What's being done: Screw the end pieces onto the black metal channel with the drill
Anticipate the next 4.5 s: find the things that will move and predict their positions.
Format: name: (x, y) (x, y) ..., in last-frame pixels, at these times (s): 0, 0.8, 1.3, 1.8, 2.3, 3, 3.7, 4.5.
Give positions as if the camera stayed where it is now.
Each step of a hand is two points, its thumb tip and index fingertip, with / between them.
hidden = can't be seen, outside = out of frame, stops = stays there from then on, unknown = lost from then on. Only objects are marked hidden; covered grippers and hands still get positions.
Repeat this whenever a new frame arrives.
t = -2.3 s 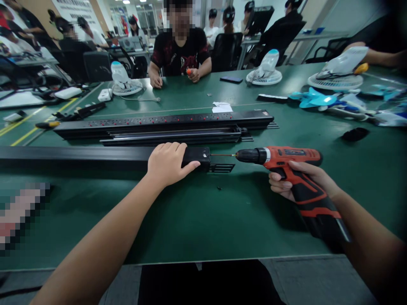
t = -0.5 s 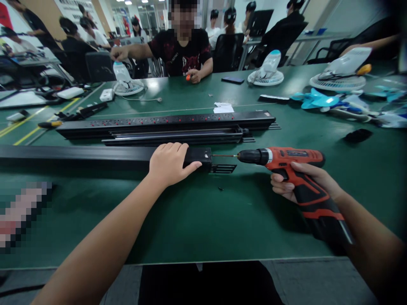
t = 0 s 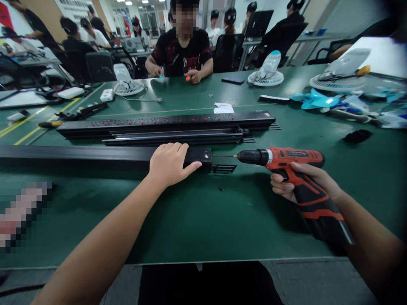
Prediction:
right hand: (292, 165)/(275, 167) (292, 164)/(276, 167) (292, 164)/(274, 167) (292, 164)/(274, 168) (292, 164)/(273, 166) (292, 165)/(277, 171) (292, 166)/(281, 175) (291, 166)/(280, 175)

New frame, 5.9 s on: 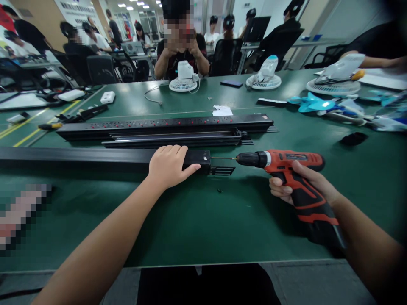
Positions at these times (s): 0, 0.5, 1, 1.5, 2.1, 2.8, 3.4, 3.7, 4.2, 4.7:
right hand: (292, 163)/(272, 172) (294, 162)/(273, 173) (293, 163)/(276, 174) (301, 163)/(275, 175) (302, 167)/(281, 179) (305, 167)/(281, 182) (301, 167)/(282, 182) (302, 168)/(282, 182) (303, 167)/(275, 177) (302, 167)/(279, 175)

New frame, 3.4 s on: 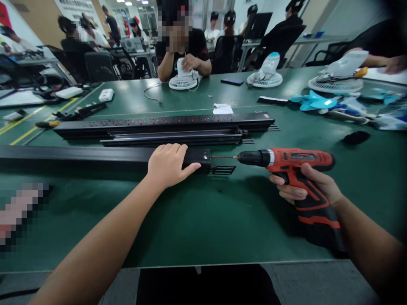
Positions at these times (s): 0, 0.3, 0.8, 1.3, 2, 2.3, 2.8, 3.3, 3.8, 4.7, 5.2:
right hand: (303, 167)/(283, 181) (304, 167)/(283, 182) (305, 167)/(276, 177) (304, 166)/(280, 174) (302, 163)/(285, 180) stops

